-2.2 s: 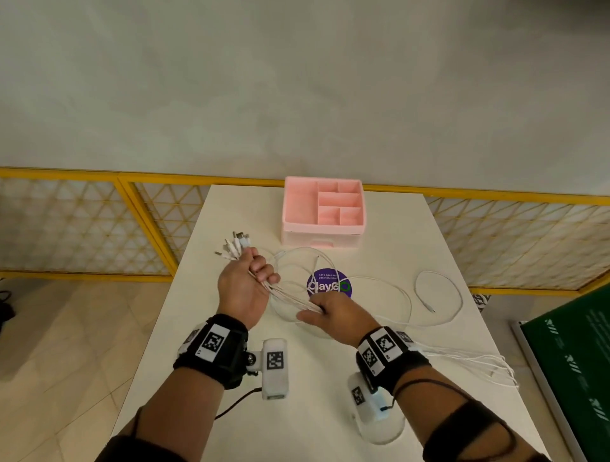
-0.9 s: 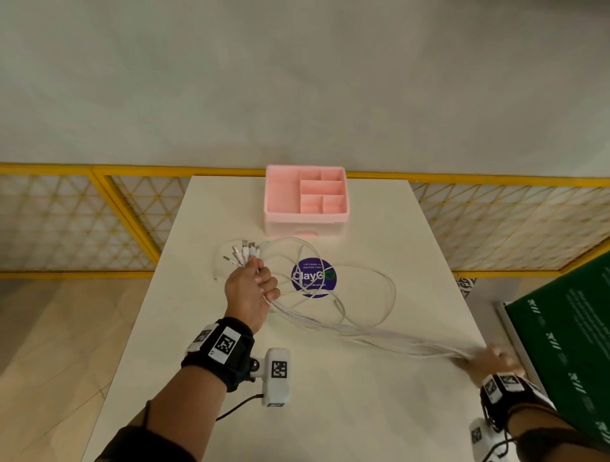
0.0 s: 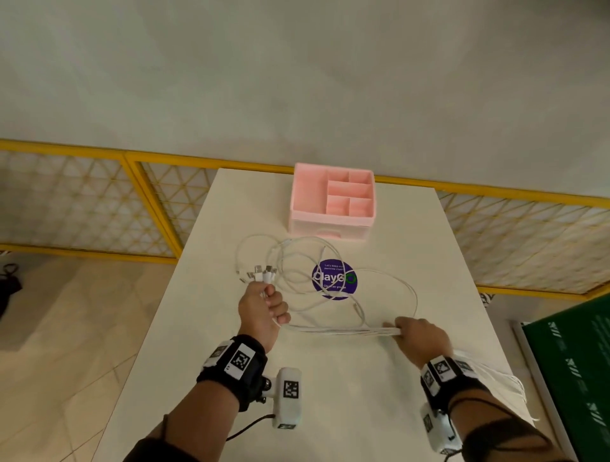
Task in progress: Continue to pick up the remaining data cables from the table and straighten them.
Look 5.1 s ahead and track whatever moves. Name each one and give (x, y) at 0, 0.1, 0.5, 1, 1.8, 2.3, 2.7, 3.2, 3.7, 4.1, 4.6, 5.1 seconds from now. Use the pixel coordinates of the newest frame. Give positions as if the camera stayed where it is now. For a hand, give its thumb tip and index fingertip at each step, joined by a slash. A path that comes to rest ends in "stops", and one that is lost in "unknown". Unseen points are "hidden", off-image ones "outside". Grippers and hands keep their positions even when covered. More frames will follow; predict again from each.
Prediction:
bundle of white data cables: (343, 331) (350, 330) (347, 354) (341, 348) (322, 339) (317, 333) (310, 330) (332, 320) (332, 340) (414, 348) (359, 351) (350, 347)
white data cable: (412, 289) (412, 289) (412, 289) (391, 285) (327, 292) (376, 286) (379, 288) (327, 292) (367, 301) (294, 292) (317, 257) (317, 234)
left hand: (268, 288)/(268, 295) (276, 291)/(277, 298) (269, 296)/(270, 301) (267, 289)/(269, 295) (282, 275)/(289, 282) (285, 269)/(302, 280) (287, 269)/(298, 274) (268, 257)/(273, 265) (283, 265)/(287, 276) (287, 250)/(292, 260) (302, 275)/(300, 288) (284, 277)/(286, 283)
right hand: (385, 323)/(399, 334) (395, 316)/(408, 329) (341, 333)/(369, 337) (370, 326)/(377, 326) (333, 246)/(335, 257) (292, 283)/(298, 290) (293, 286)/(297, 293) (344, 294)/(344, 299) (368, 249)/(357, 245) (300, 301)/(293, 298) (328, 229)/(320, 233) (340, 200)/(328, 194)

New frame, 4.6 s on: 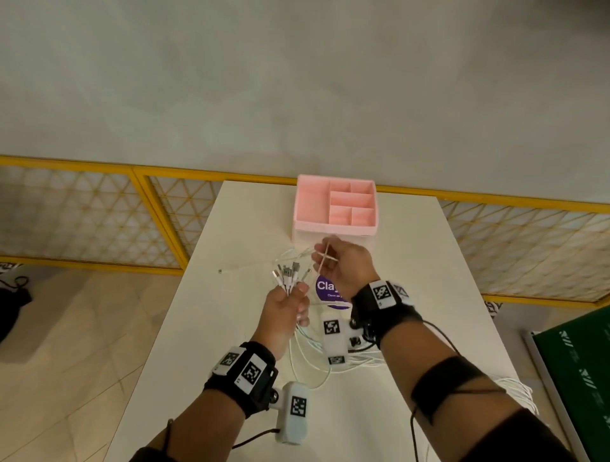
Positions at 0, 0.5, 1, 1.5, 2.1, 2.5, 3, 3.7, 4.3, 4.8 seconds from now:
bundle of white data cables: (362, 360) (353, 356) (365, 350) (355, 346) (330, 321) (332, 342) (319, 342) (325, 318) (365, 310) (369, 329)
white data cable: (319, 267) (319, 244) (375, 275) (379, 334) hidden hidden hidden hidden hidden hidden
left hand: (305, 284)/(303, 297) (288, 287)/(290, 292) (291, 276)/(295, 283) (288, 269)/(293, 281) (281, 270)/(285, 281) (303, 272)/(309, 280) (312, 299)/(318, 298) (252, 250)/(256, 262) (250, 272)/(254, 280) (260, 263)/(265, 274)
right hand: (330, 238)/(322, 243) (341, 211)/(329, 205) (441, 239)/(437, 231) (369, 274)/(371, 268) (329, 334)/(347, 342) (309, 270)/(311, 257) (289, 266)/(282, 271) (342, 333)/(365, 347) (480, 294)/(494, 319) (477, 335)/(481, 361)

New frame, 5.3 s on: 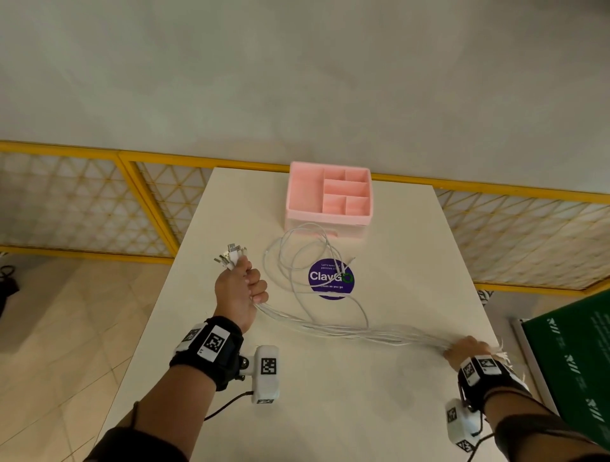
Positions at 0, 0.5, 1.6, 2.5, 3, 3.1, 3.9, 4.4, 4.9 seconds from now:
bundle of white data cables: (353, 332) (322, 334) (291, 310) (344, 343) (301, 337) (315, 340) (313, 326) (309, 312) (349, 334)
white data cable: (304, 226) (304, 226) (281, 282) (313, 299) (317, 262) (306, 264) (290, 265) (298, 282) (385, 297)
left hand: (244, 258)/(247, 270) (247, 261)/(249, 274) (264, 250)/(275, 254) (294, 259)/(305, 263) (286, 265)/(296, 276) (282, 265)/(293, 275) (284, 252)/(296, 257) (253, 249)/(262, 253) (277, 238)/(278, 261)
right hand: (438, 354)/(463, 349) (318, 322)/(324, 309) (297, 309)/(300, 316) (340, 267)/(332, 277) (314, 259)/(307, 257) (316, 273)/(311, 278) (297, 269)/(291, 273) (307, 289)/(300, 290) (400, 254)/(402, 261)

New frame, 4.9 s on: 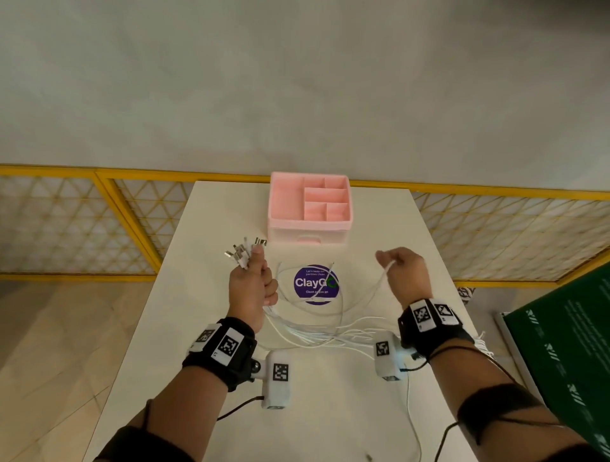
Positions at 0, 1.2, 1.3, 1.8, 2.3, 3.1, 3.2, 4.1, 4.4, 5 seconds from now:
bundle of white data cables: (334, 335) (333, 346) (334, 344) (342, 338) (350, 331) (291, 320) (305, 322) (368, 300) (363, 308) (355, 326)
white data cable: (367, 297) (322, 248) (323, 250) (367, 264) (407, 308) hidden hidden hidden hidden hidden
left hand: (259, 246)/(261, 269) (280, 273)/(283, 279) (277, 272)/(279, 277) (264, 277)/(268, 276) (254, 255)/(264, 268) (250, 243)/(259, 265) (251, 244)/(260, 267) (256, 242)/(269, 263) (225, 237)/(240, 258) (228, 245)/(242, 265)
right hand: (379, 255)/(381, 262) (373, 207)/(357, 207) (384, 210)/(364, 212) (436, 241)/(428, 234) (477, 318)/(486, 319) (294, 335)/(308, 338) (310, 333)/(319, 338) (472, 301)/(476, 309) (490, 329)/(493, 339) (484, 363)/(488, 366)

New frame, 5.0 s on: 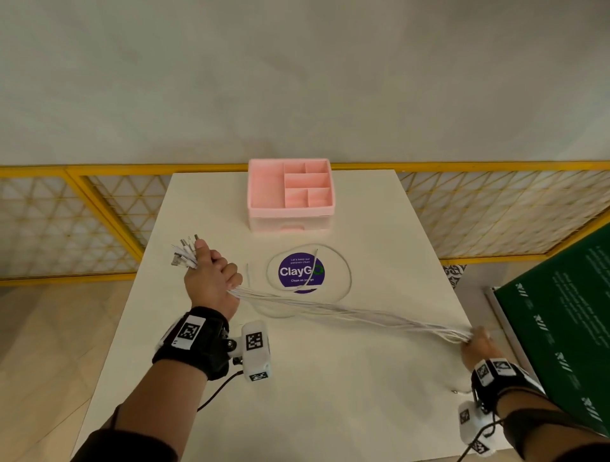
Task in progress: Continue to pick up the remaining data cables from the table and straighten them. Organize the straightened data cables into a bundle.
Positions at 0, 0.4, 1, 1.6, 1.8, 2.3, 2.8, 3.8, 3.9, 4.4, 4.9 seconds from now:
bundle of white data cables: (338, 312) (331, 309) (268, 308) (263, 310) (261, 305) (261, 304) (261, 297) (287, 310) (290, 314) (306, 332) (304, 329)
white data cable: (351, 276) (351, 276) (351, 276) (351, 276) (351, 276) (351, 276) (351, 276) (351, 276) (351, 276) (351, 276) (338, 266)
left hand: (199, 239)/(216, 259) (212, 238)/(229, 258) (244, 259)/(245, 265) (251, 253)/(244, 258) (248, 239)/(249, 258) (242, 245)/(247, 263) (244, 245)/(252, 254) (245, 249)/(247, 266) (253, 255)/(252, 271) (230, 274)/(231, 289) (243, 264)/(241, 279)
right hand: (470, 340)/(475, 343) (337, 334)/(353, 271) (262, 313)/(281, 323) (258, 323)/(278, 322) (247, 312)/(262, 324) (252, 310)/(267, 324) (251, 301)/(262, 313) (297, 315)/(308, 322) (301, 320)/(312, 328) (282, 287)/(295, 301) (329, 296)/(327, 295)

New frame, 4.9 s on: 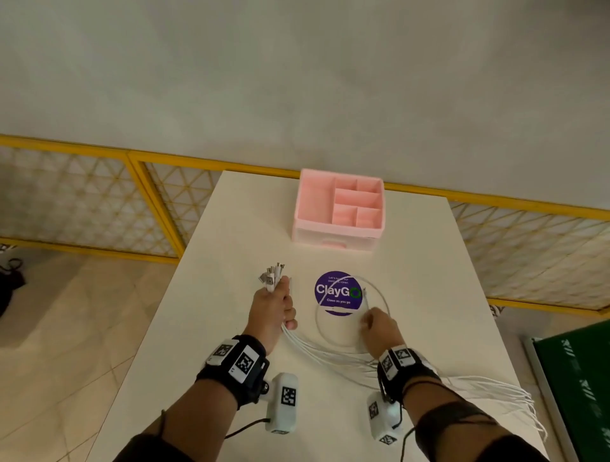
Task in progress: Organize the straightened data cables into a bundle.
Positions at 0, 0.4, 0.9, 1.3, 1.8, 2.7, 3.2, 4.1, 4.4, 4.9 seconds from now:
bundle of white data cables: (343, 360) (329, 352) (315, 342) (359, 375) (341, 364) (359, 386) (368, 371) (294, 327) (293, 333) (291, 324)
white data cable: (379, 293) (388, 314) (383, 315) (368, 332) (336, 382) (356, 278) (408, 341) hidden hidden hidden
left hand: (287, 278)/(284, 295) (296, 267)/(302, 286) (285, 274)/(292, 282) (295, 274)/(293, 294) (324, 284)/(322, 285) (310, 314)/(312, 317) (293, 277)/(299, 289) (295, 278)/(289, 263) (289, 253)/(296, 272) (287, 259)/(288, 274)
right hand: (367, 324)/(363, 323) (311, 295)/(309, 290) (325, 322)/(321, 323) (397, 311)/(385, 300) (328, 320)/(329, 309) (418, 211)/(410, 205) (504, 328)/(512, 333) (288, 337)/(301, 341) (290, 344)/(302, 347) (286, 334)/(297, 342)

